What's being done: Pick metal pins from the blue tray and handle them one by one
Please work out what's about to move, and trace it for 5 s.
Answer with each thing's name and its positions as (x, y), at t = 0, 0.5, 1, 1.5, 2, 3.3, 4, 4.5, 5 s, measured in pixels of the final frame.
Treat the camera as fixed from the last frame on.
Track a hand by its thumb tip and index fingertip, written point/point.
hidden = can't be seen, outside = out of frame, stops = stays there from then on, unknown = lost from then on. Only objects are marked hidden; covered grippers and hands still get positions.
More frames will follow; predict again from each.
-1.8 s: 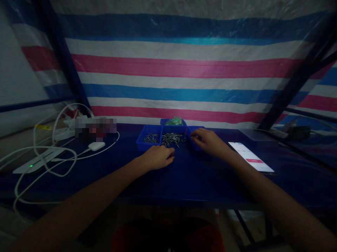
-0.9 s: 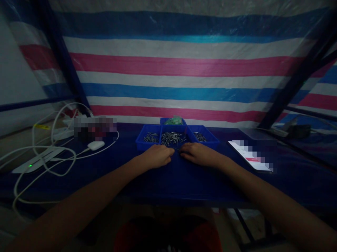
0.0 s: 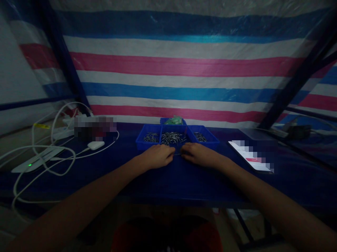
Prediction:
thin metal pin: (177, 155) (178, 155) (178, 155) (177, 156) (177, 155) (176, 170) (180, 166) (180, 170) (175, 169)
left hand: (172, 156)/(171, 158) (173, 155)/(172, 156) (178, 157)/(177, 157) (174, 158)/(172, 157) (173, 157)/(171, 157) (176, 173)/(179, 170) (175, 168)/(176, 173) (177, 170)/(179, 170) (174, 173)/(176, 173)
right hand: (184, 156)/(181, 156) (184, 156)/(183, 157) (182, 156)/(182, 158) (182, 158)/(182, 159) (182, 155)/(183, 157) (182, 171)/(182, 167) (188, 166)/(187, 170) (184, 171)/(181, 178) (183, 170)/(180, 171)

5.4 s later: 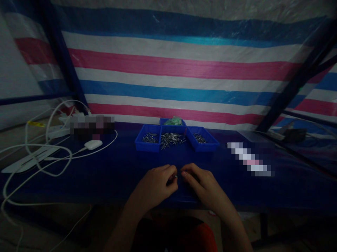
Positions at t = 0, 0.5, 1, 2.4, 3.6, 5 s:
thin metal pin: (176, 176) (180, 169) stops
left hand: (174, 179)/(174, 183) (175, 171)/(175, 173) (171, 172)/(176, 172) (173, 170)/(175, 171) (174, 170)/(174, 171) (175, 169)/(174, 175)

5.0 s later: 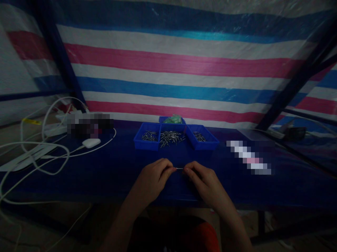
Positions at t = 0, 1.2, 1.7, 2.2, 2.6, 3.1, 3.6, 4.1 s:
left hand: (174, 168)/(173, 173) (161, 158)/(161, 159) (165, 151)/(167, 148) (171, 152)/(171, 159) (166, 149)/(165, 150) (164, 148)/(165, 151) (175, 151)/(172, 148) (174, 152)/(173, 150)
right hand: (186, 169)/(185, 175) (202, 133)/(203, 135) unknown

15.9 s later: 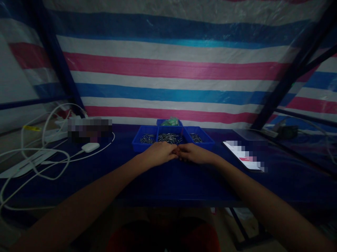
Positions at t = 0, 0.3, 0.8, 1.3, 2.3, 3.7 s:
left hand: (176, 157)/(173, 154) (174, 156)/(170, 156) (173, 156)/(171, 156) (172, 153)/(171, 154) (173, 153)/(171, 154) (157, 135)/(153, 135)
right hand: (178, 155)/(179, 158) (182, 153)/(180, 155) (182, 153)/(180, 155) (178, 153)/(178, 153) (178, 153)/(179, 153) (176, 152)/(173, 146)

